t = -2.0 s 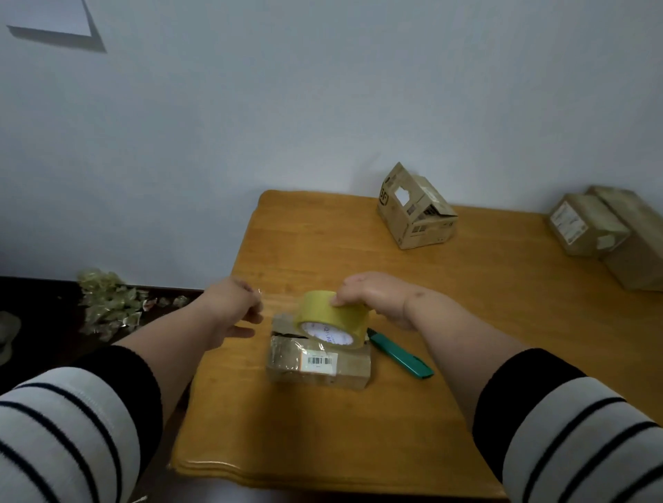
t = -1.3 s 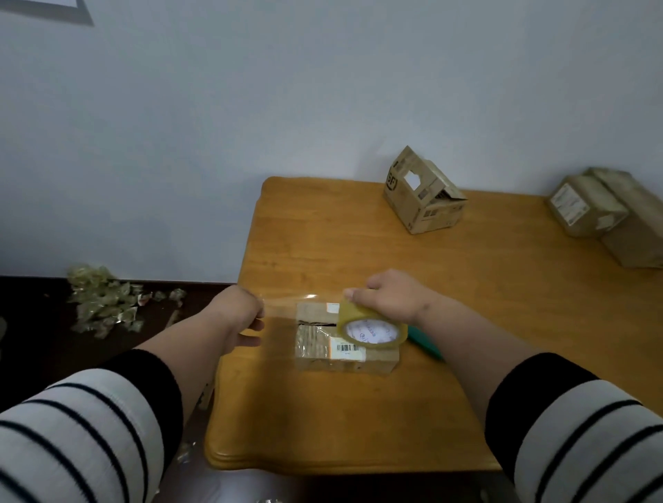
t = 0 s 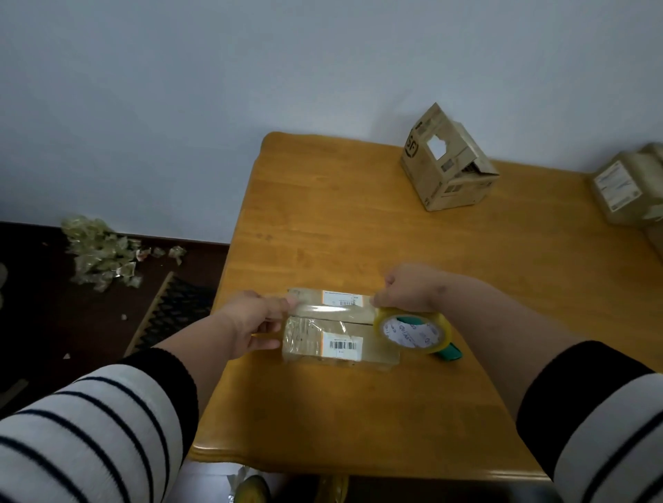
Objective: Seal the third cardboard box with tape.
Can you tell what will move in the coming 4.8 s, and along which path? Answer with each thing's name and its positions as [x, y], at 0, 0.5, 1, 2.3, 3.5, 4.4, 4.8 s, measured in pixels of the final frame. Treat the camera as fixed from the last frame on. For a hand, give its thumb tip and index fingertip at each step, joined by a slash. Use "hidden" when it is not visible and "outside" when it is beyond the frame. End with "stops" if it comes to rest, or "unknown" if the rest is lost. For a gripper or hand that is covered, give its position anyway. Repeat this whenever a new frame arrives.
yellowish roll of packing tape: [412, 329] [412, 333] [411, 332] [410, 334] [406, 332] [385, 333] [385, 332]
small flat cardboard box with barcode labels: [340, 328] [340, 328] [338, 328] [339, 330] [338, 330] [320, 325] [318, 323]
left hand: [297, 306]/[281, 306] [289, 325]/[283, 313] [283, 313]/[284, 315] [297, 327]/[286, 327] [288, 323]/[283, 302] [296, 311]/[296, 276] [348, 347]/[308, 287]
right hand: [368, 298]/[388, 300] [369, 302]/[391, 306] [369, 302]/[394, 303] [366, 304]/[387, 306] [357, 301]/[375, 294] [389, 322]/[396, 328] [387, 311]/[382, 317]

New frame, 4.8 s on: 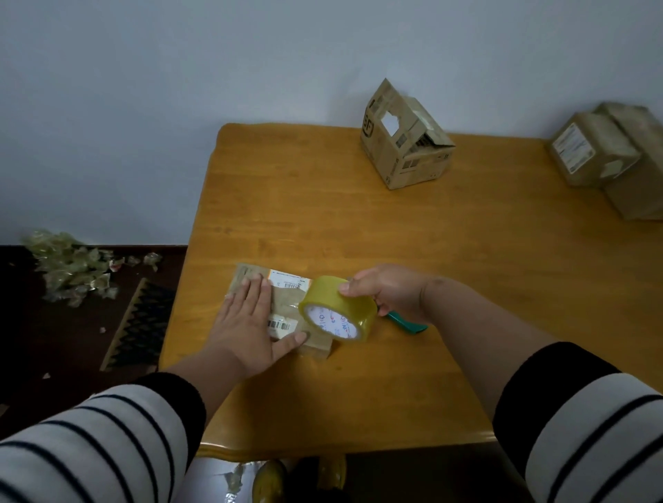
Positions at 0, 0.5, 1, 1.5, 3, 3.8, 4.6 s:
yellowish roll of packing tape: [338, 310] [369, 307] [393, 313] [390, 322] [374, 257] [288, 228] [363, 288]
small flat cardboard box with barcode labels: [280, 310] [290, 312] [304, 313] [298, 313] [307, 291] [271, 310] [278, 308]
left hand: [304, 329]/[263, 275] [317, 342]/[269, 277] [331, 344]/[281, 276] [324, 347]/[291, 283] [333, 291]/[306, 250] [261, 263]/[257, 247] [252, 298]/[259, 301]
right hand: [336, 289]/[335, 295] [355, 288]/[355, 287] [374, 294]/[376, 291] [372, 306]/[379, 305] [365, 247]/[377, 244] [266, 186]/[277, 215] [333, 259]/[364, 259]

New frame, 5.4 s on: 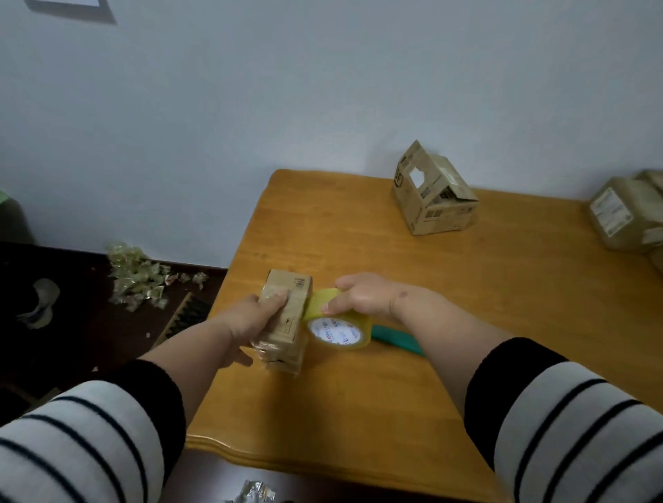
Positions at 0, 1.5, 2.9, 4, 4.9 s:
yellowish roll of packing tape: [338, 319] [343, 339] [451, 366] [464, 373] [417, 284]
small flat cardboard box with barcode labels: [283, 320] [358, 368] [358, 354] [366, 356] [382, 337]
left hand: [287, 286]/[277, 305] [333, 370]/[309, 323] [335, 363]/[306, 309] [413, 404]/[420, 324] [400, 359]/[369, 281]
right hand: [321, 303]/[331, 290] [335, 320]/[347, 329] [417, 338]/[443, 348] [426, 351]/[450, 359] [405, 257]/[415, 268]

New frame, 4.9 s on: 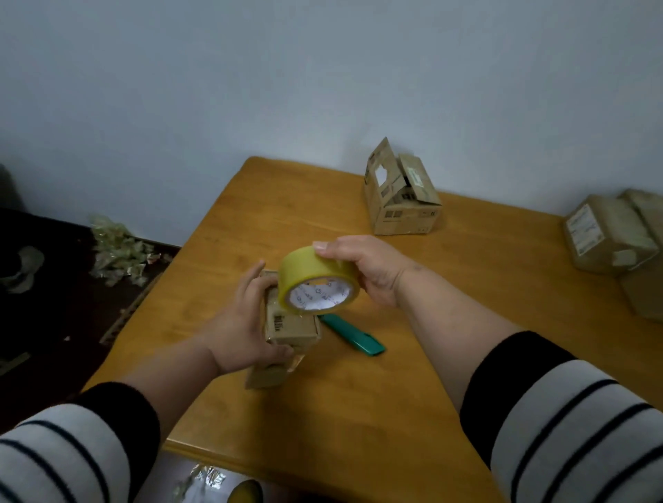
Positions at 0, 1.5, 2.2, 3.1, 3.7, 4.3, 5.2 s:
yellowish roll of packing tape: [318, 281] [304, 310] [230, 292] [253, 324] [292, 312] [308, 322] [287, 321]
small flat cardboard box with barcode labels: [284, 333] [241, 333] [210, 332] [286, 346] [293, 343] [300, 342] [295, 345]
left hand: [296, 357]/[284, 274] [240, 333]/[235, 291] [207, 346]/[204, 251] [255, 357]/[255, 314] [255, 352]/[258, 309] [257, 338]/[259, 313] [269, 368]/[266, 308]
right hand: [310, 252]/[316, 264] [275, 273]/[305, 285] [212, 246]/[227, 270] [229, 300]/[244, 309] [257, 282]/[284, 292] [273, 297]/[303, 303] [280, 310]/[285, 304]

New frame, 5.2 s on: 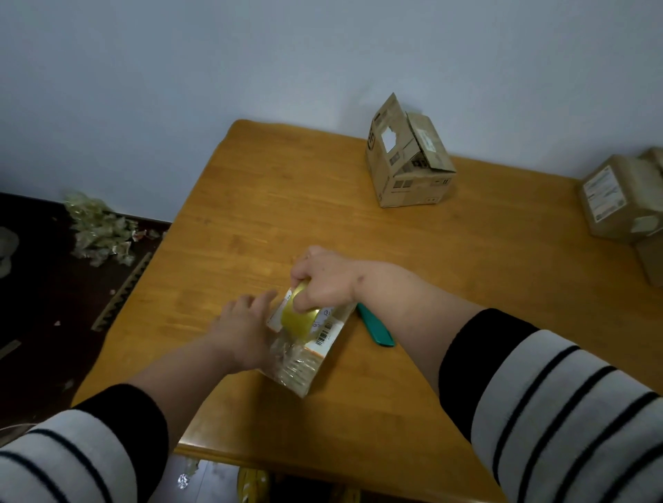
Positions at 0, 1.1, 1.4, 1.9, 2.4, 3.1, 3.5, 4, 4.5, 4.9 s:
yellowish roll of packing tape: [299, 315] [327, 301] [329, 301] [327, 302] [323, 303] [319, 301] [313, 295] [309, 288] [309, 288] [303, 284]
small flat cardboard box with barcode labels: [308, 337] [315, 325] stops
green utility knife: [373, 323] [394, 310] [420, 312] [373, 374] [360, 376] [379, 371] [417, 365] [420, 355] [386, 350] hidden
left hand: [281, 363]/[272, 297] [336, 316]/[328, 310] [345, 312]/[330, 308] [335, 307]/[328, 310] [327, 312]/[327, 314] [319, 305]/[321, 313] [312, 294]/[320, 303] [306, 286]/[316, 292] [305, 287]/[315, 292] [299, 279]/[311, 285]
right hand: [291, 304]/[295, 295] [394, 323]/[402, 322] [401, 305]/[411, 309] [348, 377]/[361, 375] [328, 375]/[350, 376] [352, 369]/[369, 372] [390, 356]/[401, 360] [400, 358]/[402, 355] [374, 331]/[377, 325] [309, 346]/[315, 339]

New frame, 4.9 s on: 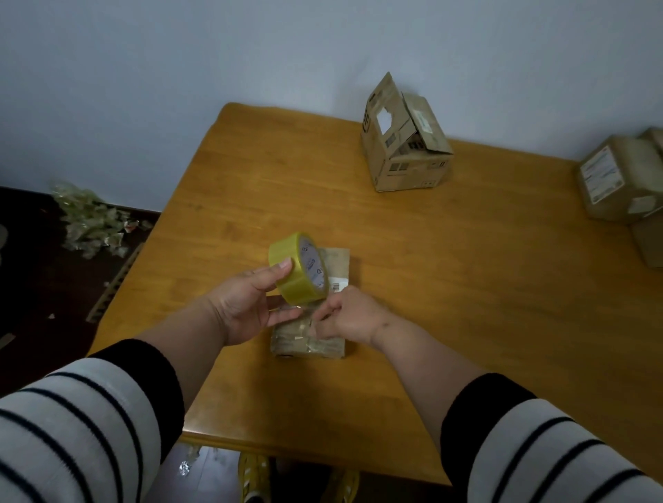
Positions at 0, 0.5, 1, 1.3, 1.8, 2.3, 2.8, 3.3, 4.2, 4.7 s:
yellowish roll of packing tape: [298, 269] [285, 261] [273, 259] [291, 250] [298, 248] [272, 209] [254, 212] [267, 225] [250, 208] [253, 220]
small flat cardboard box with barcode labels: [311, 306] [311, 306] [311, 306] [311, 306] [311, 306] [311, 306] [311, 306] [311, 306] [311, 306] [320, 326]
left hand: [293, 263]/[306, 269] [279, 252]/[297, 261] [274, 237]/[282, 251] [280, 243]/[258, 205] [317, 252]/[301, 236] [271, 196]/[270, 191] [242, 194]/[247, 193] [244, 194]/[250, 191] [258, 247]/[266, 227] [296, 294]/[270, 272]
right hand: [305, 331]/[312, 324] [295, 293]/[309, 297] [288, 276]/[291, 271] [301, 251]/[297, 251] [313, 240]/[304, 247] [278, 200]/[273, 202] [254, 196]/[245, 196] [260, 193]/[263, 210] [334, 253]/[344, 246] [325, 295]/[325, 255]

